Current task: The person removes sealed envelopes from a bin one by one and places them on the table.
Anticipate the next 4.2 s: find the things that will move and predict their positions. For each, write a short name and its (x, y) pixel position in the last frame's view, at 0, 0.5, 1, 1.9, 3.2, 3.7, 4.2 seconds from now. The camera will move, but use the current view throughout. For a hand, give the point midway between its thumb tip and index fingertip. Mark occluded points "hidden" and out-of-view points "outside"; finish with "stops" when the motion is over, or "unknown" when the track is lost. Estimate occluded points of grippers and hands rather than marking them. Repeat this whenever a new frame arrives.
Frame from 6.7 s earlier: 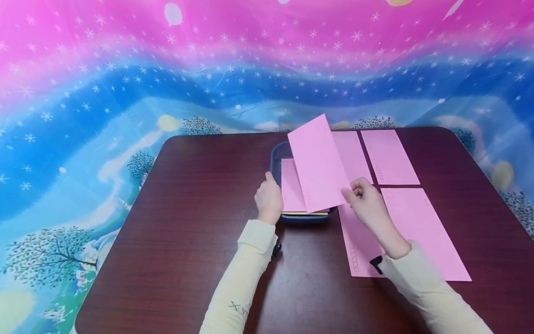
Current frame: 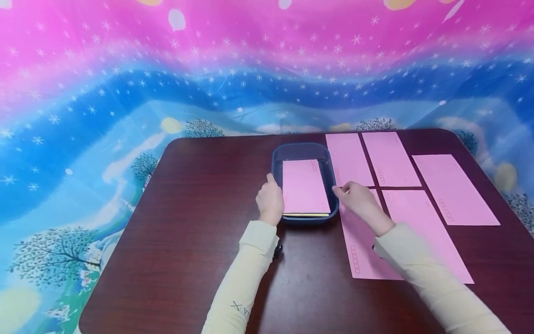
pink envelope: (305, 186) (305, 186) (305, 186) (299, 183) (253, 168) (257, 164) (257, 163)
left hand: (275, 180) (275, 181) (275, 179) (283, 194) (246, 185) (251, 186) (251, 183)

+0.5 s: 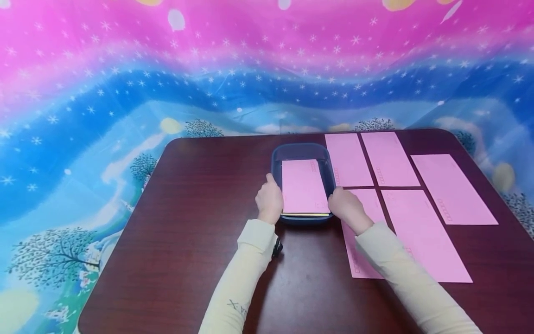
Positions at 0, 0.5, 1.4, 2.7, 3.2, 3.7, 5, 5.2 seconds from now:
pink envelope: (304, 186) (304, 186) (299, 183) (252, 168) (257, 164) stops
left hand: (274, 181) (275, 179) (283, 194) (246, 185) (250, 186) stops

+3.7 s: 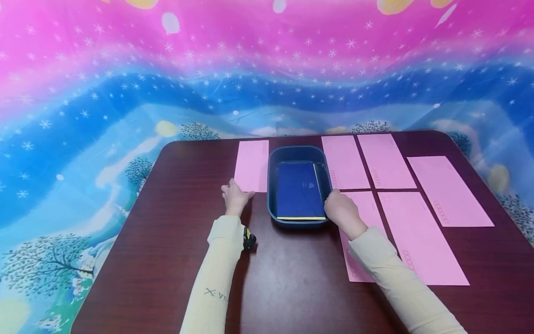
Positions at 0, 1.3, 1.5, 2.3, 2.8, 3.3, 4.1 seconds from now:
left hand: (246, 187) (250, 187) (249, 188) (246, 186) (270, 174) (289, 198) (287, 190)

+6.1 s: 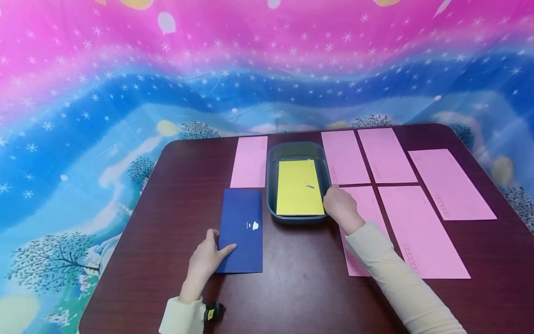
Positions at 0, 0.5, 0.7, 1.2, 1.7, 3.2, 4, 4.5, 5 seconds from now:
left hand: (227, 242) (229, 244) (229, 244) (229, 244) (228, 245) (279, 210) (292, 213) (294, 215) (290, 206)

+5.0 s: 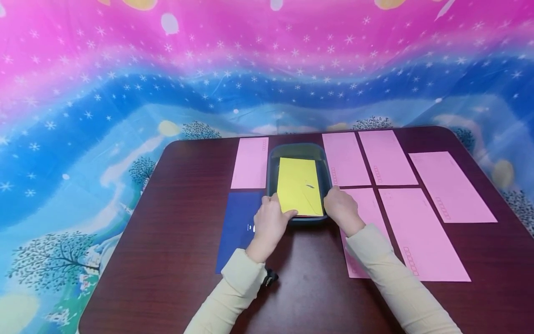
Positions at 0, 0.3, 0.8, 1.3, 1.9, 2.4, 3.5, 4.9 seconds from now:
yellow envelope: (300, 186) (297, 186) (299, 185) (301, 186) (268, 162) (225, 166) (207, 170) (214, 164)
left hand: (291, 207) (292, 205) (290, 200) (284, 195) (246, 182) (206, 183) (199, 193) (212, 187)

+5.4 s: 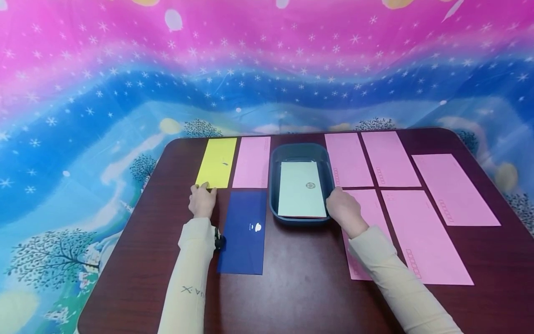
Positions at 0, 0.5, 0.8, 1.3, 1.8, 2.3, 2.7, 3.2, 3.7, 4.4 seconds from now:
pale green envelope: (301, 188) (301, 188) (301, 188) (301, 188) (301, 188) (302, 189) (301, 188) (300, 183) (286, 182) (246, 193)
left hand: (213, 186) (213, 186) (213, 186) (215, 180) (277, 185) (295, 201) (295, 202) (291, 185) (269, 183) (226, 197)

